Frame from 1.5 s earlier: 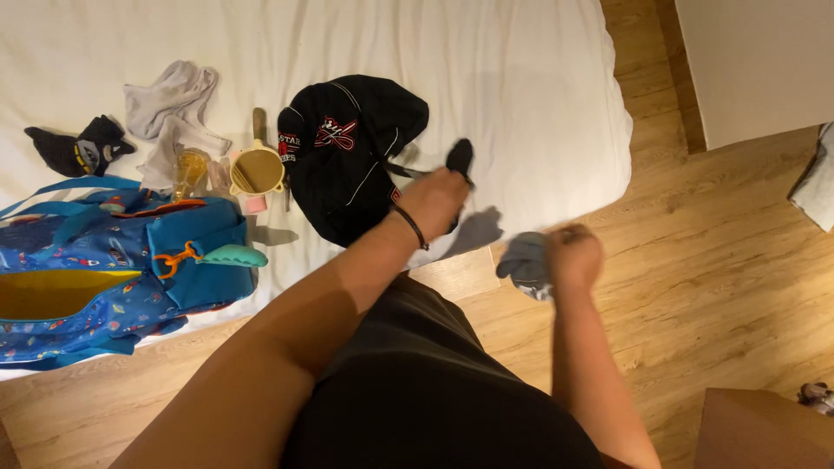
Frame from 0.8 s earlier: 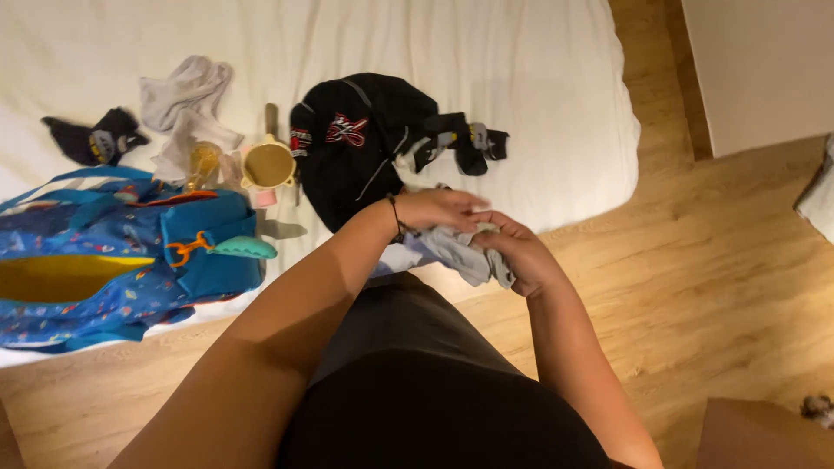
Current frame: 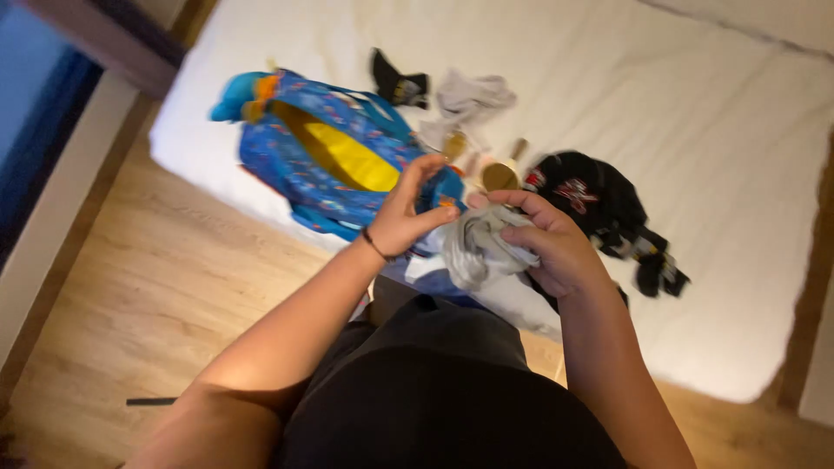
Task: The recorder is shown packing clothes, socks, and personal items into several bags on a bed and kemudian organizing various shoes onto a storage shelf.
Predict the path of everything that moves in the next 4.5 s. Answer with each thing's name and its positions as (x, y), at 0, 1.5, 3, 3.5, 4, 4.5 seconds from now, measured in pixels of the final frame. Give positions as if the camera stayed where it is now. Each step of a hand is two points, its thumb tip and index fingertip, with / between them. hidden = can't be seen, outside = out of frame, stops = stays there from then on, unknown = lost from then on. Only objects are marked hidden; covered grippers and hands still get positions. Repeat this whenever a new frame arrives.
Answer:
blue patterned duffel bag: (339, 159) (361, 167) hidden hidden hidden hidden
left hand: (459, 221)/(449, 173) (310, 218)/(301, 185) outside outside outside outside
right hand: (504, 236)/(493, 194) (337, 204)/(330, 175) outside (140, 463)/(134, 432) outside outside

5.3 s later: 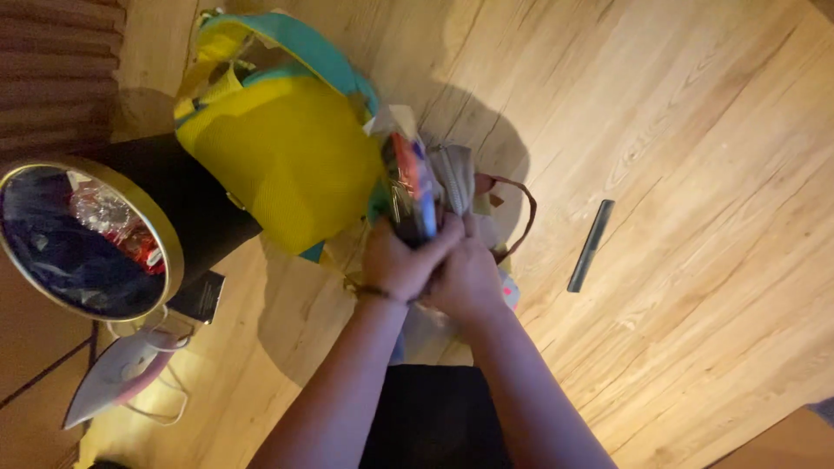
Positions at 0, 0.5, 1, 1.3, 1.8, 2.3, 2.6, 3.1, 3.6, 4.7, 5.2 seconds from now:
plastic-wrapped Iron Man pencil case: (409, 185) (397, 252) (394, 249) (367, 254) (367, 245) (384, 255) (348, 246) (423, 265) outside outside outside
beige backpack with brown straps: (456, 189) (443, 215) (439, 211) (444, 221) (449, 237) (510, 200) (496, 201) (557, 257) outside outside outside
green and yellow backpack: (280, 137) (292, 127) (302, 121) (331, 106) (331, 109) (319, 126) (305, 117) (487, 205) outside outside outside
black comb: (590, 245) (590, 245) (590, 245) (590, 245) (590, 245) (593, 236) (572, 239) (603, 327) outside hidden outside
left hand: (454, 237)/(413, 219) (366, 267)/(383, 197) (363, 275)/(393, 232) (320, 267)/(352, 222) (312, 261)/(344, 242) (319, 236)/(352, 215) (296, 243)/(322, 235) (388, 245)/(420, 232) outside outside outside
right hand: (425, 259)/(448, 211) (428, 243)/(398, 240) (411, 280)/(398, 250) (459, 286)/(446, 250) (415, 331)/(422, 283) (586, 229)/(613, 227) (556, 222)/(582, 235) (585, 343)/(599, 339) outside outside outside

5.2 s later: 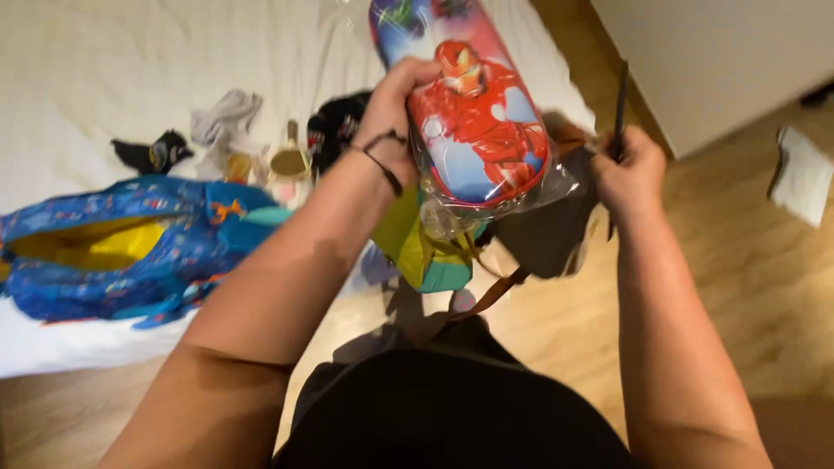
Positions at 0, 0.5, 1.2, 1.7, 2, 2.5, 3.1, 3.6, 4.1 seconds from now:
plastic-wrapped Iron Man pencil case: (463, 98) (420, 62) (383, 179) (356, 157) (344, 134) stops
beige backpack with brown straps: (545, 215) (508, 108) stops
green and yellow backpack: (424, 245) (445, 41) (421, 78) (421, 78) (414, 73) (408, 70) (400, 43) (397, 39) (407, 38)
black comb: (618, 143) (493, 161) (364, 106) (334, 141) (316, 162) stops
left hand: (432, 62)/(463, 68) (404, 68)/(407, 69) (373, 182)/(383, 175) (357, 156)/(340, 161) (431, 122)/(390, 112) (411, 124)/(392, 119) (407, 118)/(371, 88) (388, 91)/(358, 87) (383, 97)/(363, 88)
right hand: (598, 155)/(603, 149) (504, 158)/(508, 162) (398, 75)/(385, 74) (461, 143)/(454, 149) (454, 132)/(448, 130) (440, 115)/(450, 121) (407, 96)/(415, 95) (414, 78)/(416, 76) (423, 84)/(415, 74)

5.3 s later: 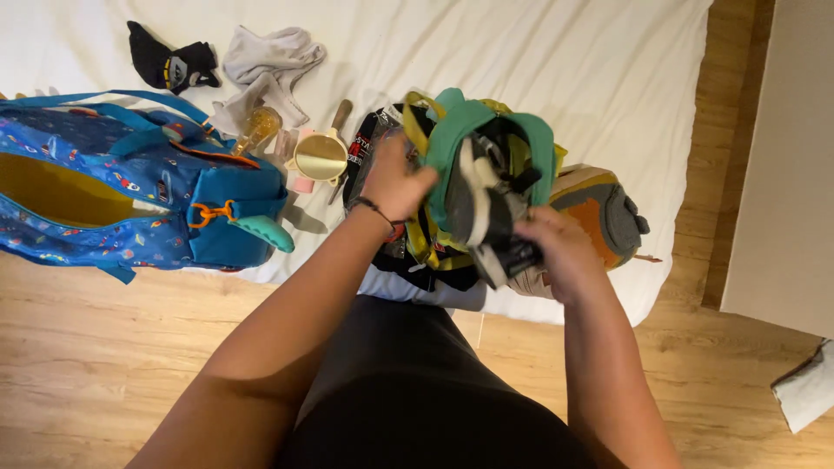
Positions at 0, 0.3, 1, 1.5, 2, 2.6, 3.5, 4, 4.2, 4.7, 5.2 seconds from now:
green and yellow backpack: (489, 163) (458, 180) (458, 180) (458, 180) (458, 180) (458, 180) (518, 210) (472, 215) stops
pair of black and white sneakers: (493, 215) (447, 256) (413, 187) (367, 213) (334, 206) (337, 211) (398, 234) (402, 235) (412, 236) (717, 424) outside
pair of light blue sneakers: (462, 172) (462, 172) (462, 172) (462, 172) (466, 165) (479, 163) (579, 226) (492, 252) (520, 280) outside outside
left hand: (431, 177)/(409, 138) (496, 259)/(471, 258) (460, 240)/(441, 213) (371, 182)/(381, 239) (351, 225)/(339, 212) (359, 243)/(333, 219) (418, 273)/(385, 243) (434, 281)/(397, 248) (440, 290)/(400, 250) outside/(688, 428) outside
right hand: (521, 226)/(513, 219) (453, 312)/(456, 293) (409, 262)/(416, 262) (348, 282)/(347, 275) (446, 184)/(463, 168) (465, 177)/(482, 159) (588, 258)/(596, 242) (472, 285)/(484, 254) (527, 313)/(534, 280) outside outside

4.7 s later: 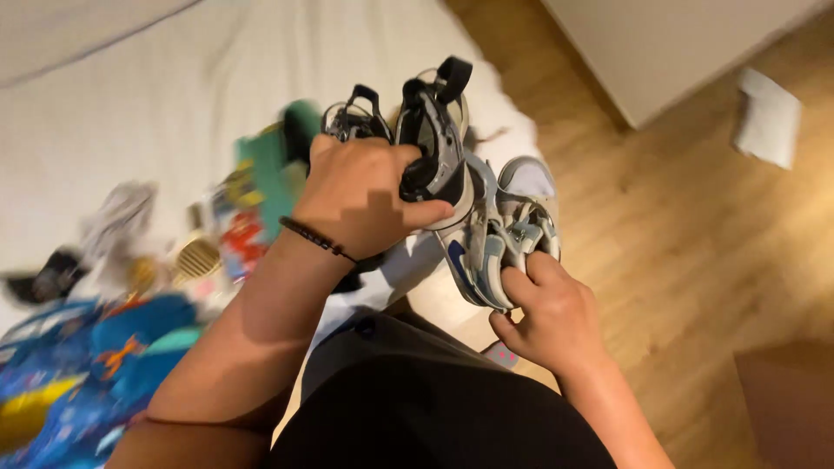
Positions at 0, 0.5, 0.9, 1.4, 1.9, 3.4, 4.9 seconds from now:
pair of black and white sneakers: (404, 143) (712, 264) (815, 229) outside outside outside outside
pair of light blue sneakers: (502, 234) (787, 357) outside outside outside outside outside
left hand: (444, 211)/(413, 164) (744, 328)/(739, 291) outside outside outside outside outside
right hand: (499, 311)/(510, 288) (795, 415)/(821, 393) outside outside outside outside outside

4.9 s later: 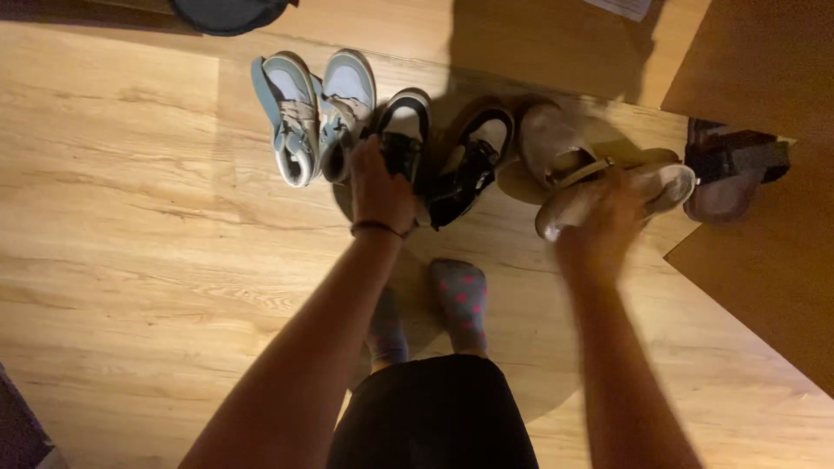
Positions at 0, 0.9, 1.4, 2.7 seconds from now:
pale pink strap shoe: (615, 198) (512, 214) (539, 174) hidden
pale pink strap shoe: (558, 146) (552, 152) (592, 179) hidden
left hand: (393, 173)/(373, 135) (523, 224)/(497, 219) (537, 189)/(503, 157) unknown
right hand: (564, 225)/(580, 182) (556, 228)/(567, 196) (546, 265)/(556, 264) unknown

